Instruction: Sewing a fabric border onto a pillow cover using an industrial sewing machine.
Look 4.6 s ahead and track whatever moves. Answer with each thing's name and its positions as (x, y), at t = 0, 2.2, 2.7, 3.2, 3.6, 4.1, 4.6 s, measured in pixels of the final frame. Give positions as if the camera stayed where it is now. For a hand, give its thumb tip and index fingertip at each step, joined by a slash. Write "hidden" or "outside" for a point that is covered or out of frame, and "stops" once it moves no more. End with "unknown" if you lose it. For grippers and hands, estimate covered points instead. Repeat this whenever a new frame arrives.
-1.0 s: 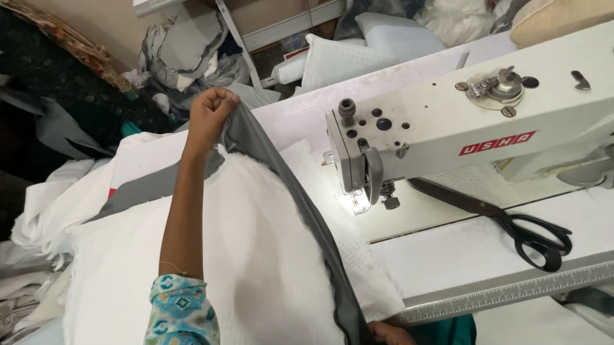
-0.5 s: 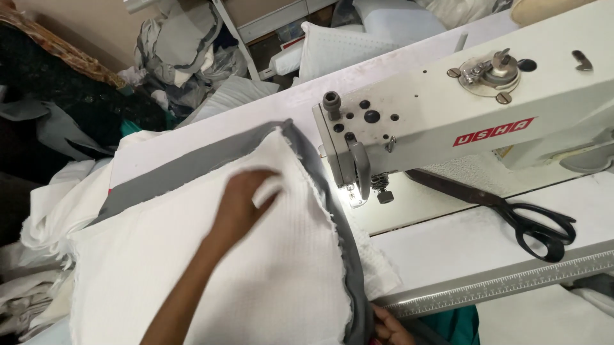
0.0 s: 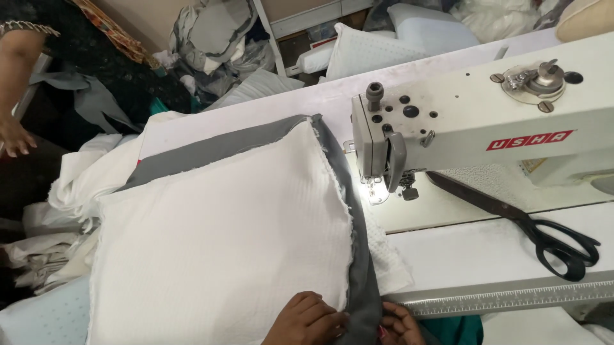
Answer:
white pillow cover with grey border: (230, 240) (205, 253) (209, 242) (208, 232) stops
left hand: (345, 330)/(346, 318) (300, 233)/(293, 207) (330, 132)/(326, 122) (305, 146)/(310, 138) (304, 142)/(309, 133) (329, 157)/(334, 145) (327, 151)/(331, 143)

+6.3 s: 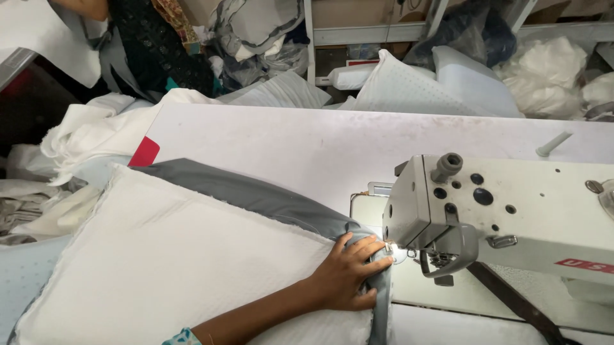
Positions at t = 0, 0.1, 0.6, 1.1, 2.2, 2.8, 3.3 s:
left hand: (372, 292)/(388, 259) (372, 292)/(388, 259) (374, 290)/(387, 257) (376, 288)/(379, 251) (373, 289)/(380, 256) (375, 284)/(379, 249) (365, 291)/(381, 261)

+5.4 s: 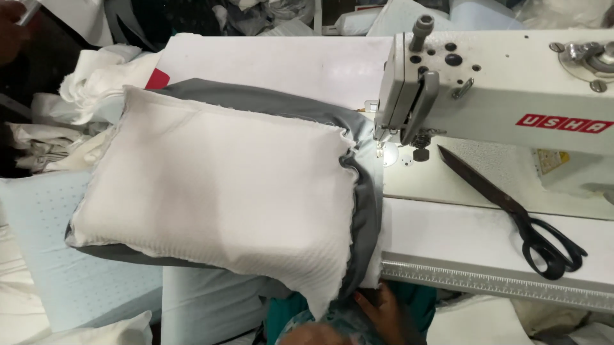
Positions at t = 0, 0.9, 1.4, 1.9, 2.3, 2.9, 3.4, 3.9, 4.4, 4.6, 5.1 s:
white pillow cover with grey border: (225, 187) (234, 194) (236, 194) (246, 199) (247, 202) (246, 196) (247, 196) (242, 197) (250, 198) (249, 196) (250, 192)
left hand: (346, 339)/(357, 333) (285, 292)/(293, 275) (280, 280)/(281, 261) outside outside/(268, 343) (283, 344)/(284, 336) outside/(291, 337) outside outside outside (285, 311)/(290, 297)
right hand: (359, 295)/(365, 279) outside/(311, 344) unknown

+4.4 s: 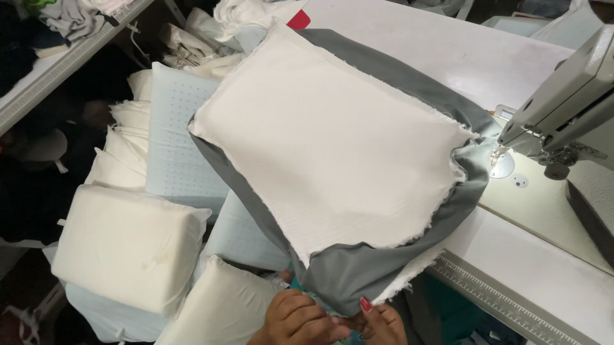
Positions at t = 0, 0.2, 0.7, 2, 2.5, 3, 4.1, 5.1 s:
white pillow cover with grey border: (336, 158) (335, 156) (336, 153) hidden (333, 150) (335, 136) (328, 137) (333, 140)
left hand: (349, 331)/(334, 321) (353, 315)/(342, 306) (334, 268)/(341, 259) (337, 187)/(333, 162) (272, 61)/(272, 56) (308, 89)/(311, 84) (311, 244)/(313, 247) (335, 259)/(326, 268)
right hand: (369, 306)/(360, 311) (377, 299)/(365, 306) (407, 296)/(410, 287) unknown

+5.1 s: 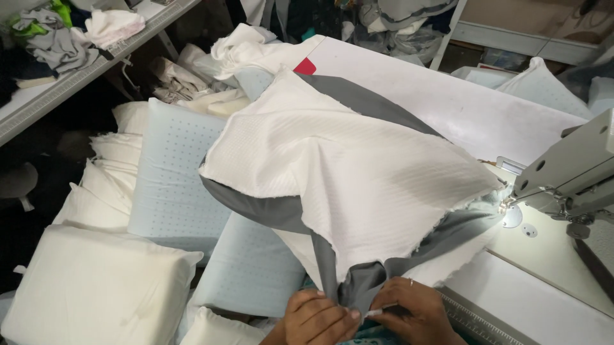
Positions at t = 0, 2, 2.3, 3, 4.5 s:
white pillow cover with grey border: (345, 187) (332, 194) (335, 190) (330, 180) (328, 170)
right hand: (371, 317)/(377, 307) (472, 286)/(464, 271) (482, 270)/(474, 249) (472, 271)/(469, 259) (491, 248)/(481, 229)

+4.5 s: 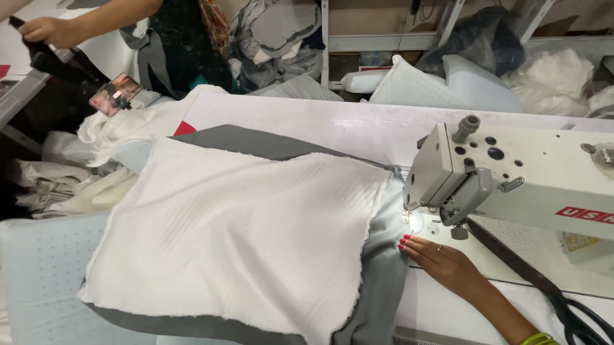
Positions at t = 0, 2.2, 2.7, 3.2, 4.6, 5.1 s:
white pillow cover with grey border: (245, 235) (247, 225) (257, 226) (255, 217) (280, 207) (286, 211)
right hand: (418, 256)/(403, 242) (409, 264)/(400, 254) (424, 282)/(415, 271) (418, 262)/(411, 250) (418, 260)/(417, 243) (374, 299)/(385, 290)

